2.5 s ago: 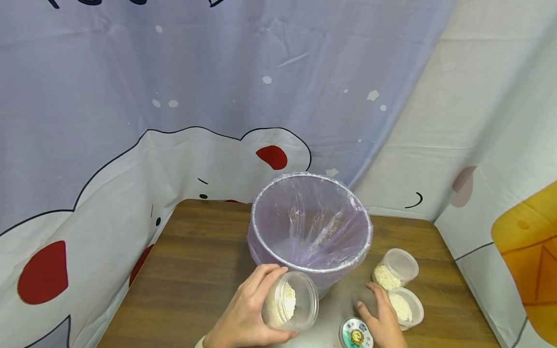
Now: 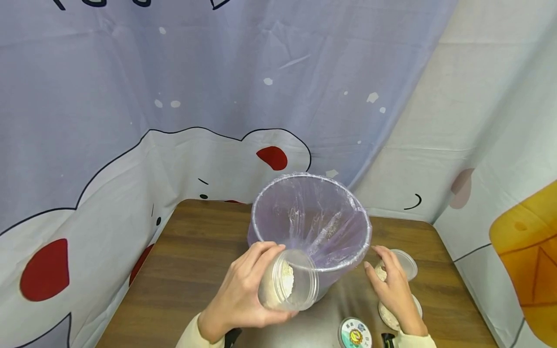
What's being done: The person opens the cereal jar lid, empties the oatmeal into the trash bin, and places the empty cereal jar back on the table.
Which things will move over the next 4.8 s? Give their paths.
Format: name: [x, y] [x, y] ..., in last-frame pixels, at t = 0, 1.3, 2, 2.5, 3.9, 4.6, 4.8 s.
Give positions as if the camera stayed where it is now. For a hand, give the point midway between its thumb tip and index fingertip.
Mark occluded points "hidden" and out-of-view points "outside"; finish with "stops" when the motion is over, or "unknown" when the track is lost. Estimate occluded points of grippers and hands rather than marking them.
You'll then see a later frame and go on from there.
open clear plastic oatmeal jar: [286, 280] [282, 256] [282, 240] [278, 230] [281, 219] [278, 215] [278, 215]
left hand: [287, 277] [284, 253] [281, 237] [278, 229] [281, 217] [277, 212] [275, 211]
right hand: [365, 253] [370, 226] [364, 213] [356, 205] [347, 202] [353, 206] [354, 207]

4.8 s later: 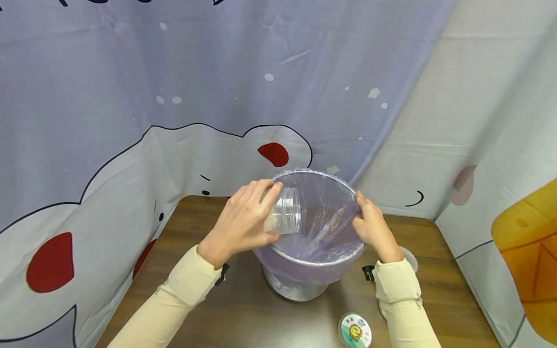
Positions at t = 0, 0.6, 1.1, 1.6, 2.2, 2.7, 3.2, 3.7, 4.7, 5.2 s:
left hand: [275, 207] [271, 206] [271, 207] [274, 209] [276, 206] [277, 203] [278, 202] [278, 203] [281, 204] [285, 202]

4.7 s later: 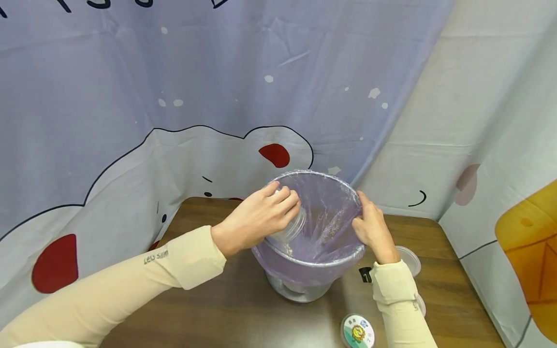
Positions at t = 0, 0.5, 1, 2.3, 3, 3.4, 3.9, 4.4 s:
open clear plastic oatmeal jar: [285, 215] [285, 213] [285, 212] [297, 209] [299, 205] [297, 204] [289, 205] [286, 213]
left hand: [281, 204] [286, 202] [291, 207] [287, 217] [287, 213] [289, 208] [297, 210] [299, 210]

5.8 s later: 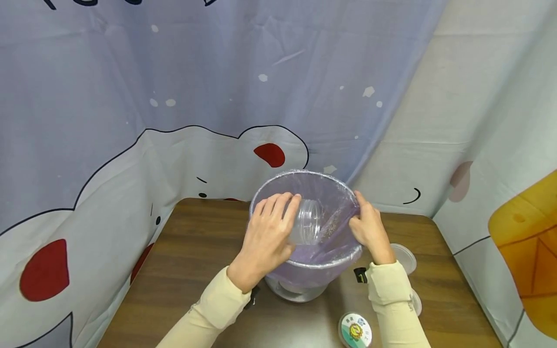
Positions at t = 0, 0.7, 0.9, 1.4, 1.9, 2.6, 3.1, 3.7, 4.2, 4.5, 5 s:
open clear plastic oatmeal jar: hidden [298, 222] [297, 223] [306, 229] [321, 243] [351, 272] [351, 290] [344, 306] [340, 314] [337, 318] [333, 322]

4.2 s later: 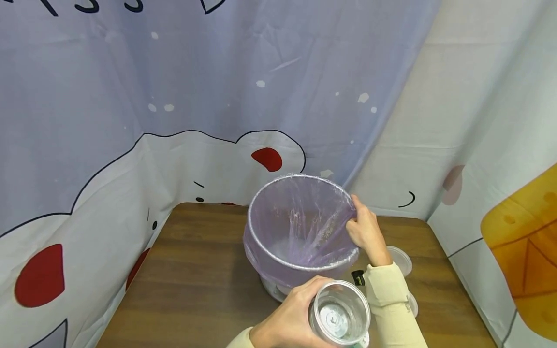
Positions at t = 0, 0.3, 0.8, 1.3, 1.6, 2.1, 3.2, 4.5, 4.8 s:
open clear plastic oatmeal jar: [339, 314] [335, 318] [331, 322] [326, 325] [328, 326] [328, 328] [323, 333] stops
left hand: [336, 314] [333, 318] [329, 322] [324, 321] [324, 323] [325, 325] [319, 327] stops

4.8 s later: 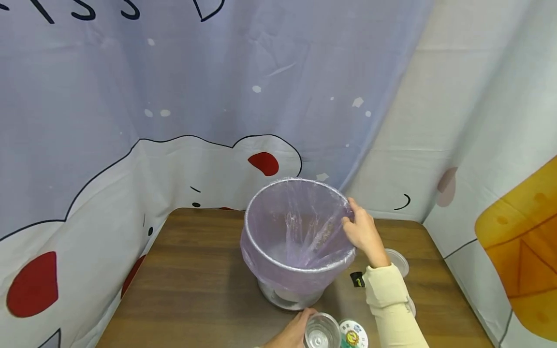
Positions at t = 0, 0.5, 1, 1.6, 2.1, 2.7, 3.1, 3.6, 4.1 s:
clear lidded oatmeal jar: [411, 308] [411, 308] [411, 308] [411, 308] [388, 301] [388, 302] [385, 301] [362, 292] [348, 303]
left hand: [316, 330] [316, 332] [316, 330] [321, 325] [333, 321] [353, 313] [356, 311] [353, 308] [350, 307]
right hand: [344, 206] [368, 197] [379, 240] [383, 281] [382, 289] [385, 295] [384, 294] [368, 290] [349, 295]

